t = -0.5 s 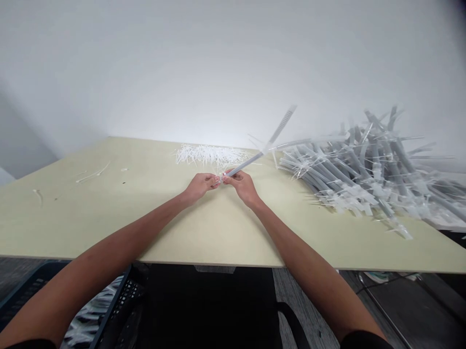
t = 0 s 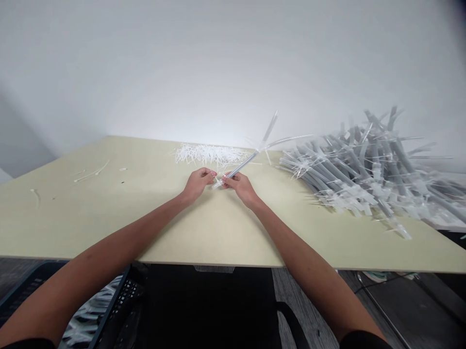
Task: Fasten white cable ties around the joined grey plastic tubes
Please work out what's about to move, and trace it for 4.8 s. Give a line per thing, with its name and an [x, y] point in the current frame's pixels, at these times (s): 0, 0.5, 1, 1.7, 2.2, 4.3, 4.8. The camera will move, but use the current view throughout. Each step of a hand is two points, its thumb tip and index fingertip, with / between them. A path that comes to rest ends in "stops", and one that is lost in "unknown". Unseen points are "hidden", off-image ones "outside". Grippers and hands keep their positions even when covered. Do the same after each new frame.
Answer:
grey Y-shaped tube assembly: [253, 155] [250, 153] [264, 161] [259, 157] [252, 155] hidden hidden
left hand: [216, 172]/[215, 177] [221, 178]/[219, 183] [219, 175]/[220, 168] [217, 175]/[217, 177] [218, 181]/[218, 186] [217, 176]/[216, 180] [219, 181]/[217, 185]

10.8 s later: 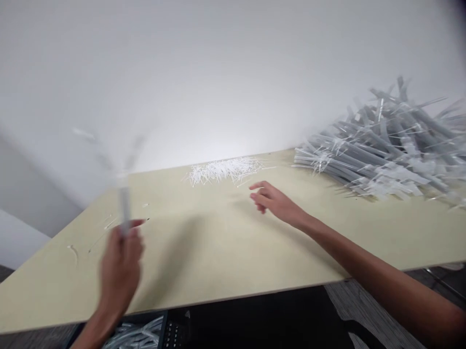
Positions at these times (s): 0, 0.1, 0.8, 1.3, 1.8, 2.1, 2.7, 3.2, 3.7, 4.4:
grey Y-shaped tube assembly: hidden [198, 182] [263, 197] [263, 200] [265, 202] [266, 204] [261, 203] [263, 204] [266, 205] [267, 208]
right hand: [253, 195]/[252, 193] [241, 190]/[238, 179] [253, 185]/[252, 188] [254, 185]/[248, 186] [254, 182]/[251, 187] [252, 184]/[255, 189] [252, 188]/[250, 189] [262, 176]/[252, 190] [251, 185]/[254, 192] [249, 188]/[256, 193]

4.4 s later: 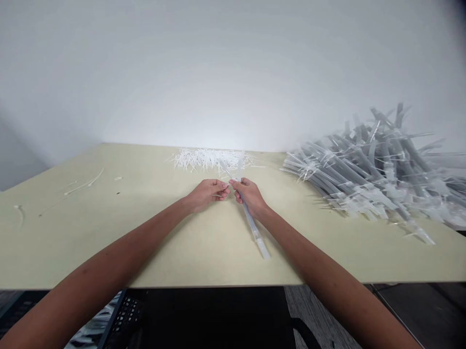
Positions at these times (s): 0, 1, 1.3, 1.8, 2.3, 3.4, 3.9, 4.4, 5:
left hand: [229, 185]/[229, 191] [230, 186]/[227, 190] [229, 186]/[227, 189] [229, 186]/[227, 189] [229, 187]/[228, 190] [229, 180]/[231, 193] [230, 182]/[225, 200] [229, 178]/[231, 190] [232, 179]/[229, 185]
right hand: [231, 180]/[238, 186] [232, 180]/[236, 185] [233, 179]/[235, 182] [233, 179]/[236, 183] [238, 176]/[237, 183] [238, 174]/[232, 181] [234, 176]/[232, 184] [239, 173]/[235, 184] [234, 175]/[230, 186]

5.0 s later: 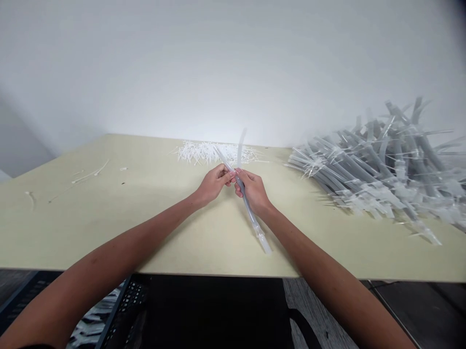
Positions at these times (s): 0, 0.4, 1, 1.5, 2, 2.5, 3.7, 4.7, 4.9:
grey Y-shaped tube assembly: [243, 192] [244, 192] [248, 192] [246, 192] [248, 187] [249, 186] [242, 182] stops
left hand: [236, 173]/[233, 178] [236, 173]/[232, 179] [232, 174]/[227, 190] [235, 175]/[231, 191] [226, 173]/[229, 177] [227, 183]/[227, 178] [228, 173]/[231, 177] [234, 178]/[233, 184] [235, 177]/[233, 184]
right hand: [238, 169]/[234, 180] [238, 169]/[234, 179] [241, 169]/[238, 175] [235, 173]/[237, 180] [248, 163]/[239, 173] [248, 163]/[241, 171] [248, 164]/[235, 167] [238, 172]/[237, 167] [237, 173]/[236, 168]

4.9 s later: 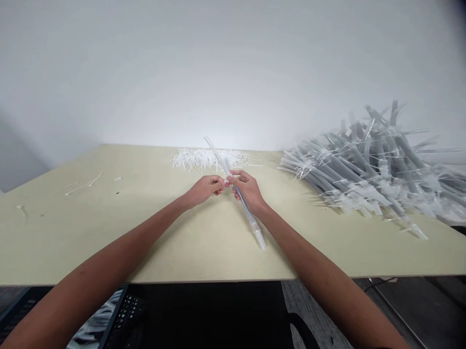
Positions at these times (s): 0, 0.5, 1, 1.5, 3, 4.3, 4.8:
left hand: [227, 183]/[226, 189] [224, 181]/[226, 189] [221, 178]/[224, 187] [219, 180]/[219, 187] [222, 179]/[219, 189] [222, 174]/[223, 181] [224, 174]/[223, 181]
right hand: [229, 178]/[229, 173] [228, 179]/[229, 172] [227, 179]/[230, 172] [226, 177]/[228, 171] [228, 178]/[229, 172] [229, 178]/[235, 155] [228, 177]/[257, 160]

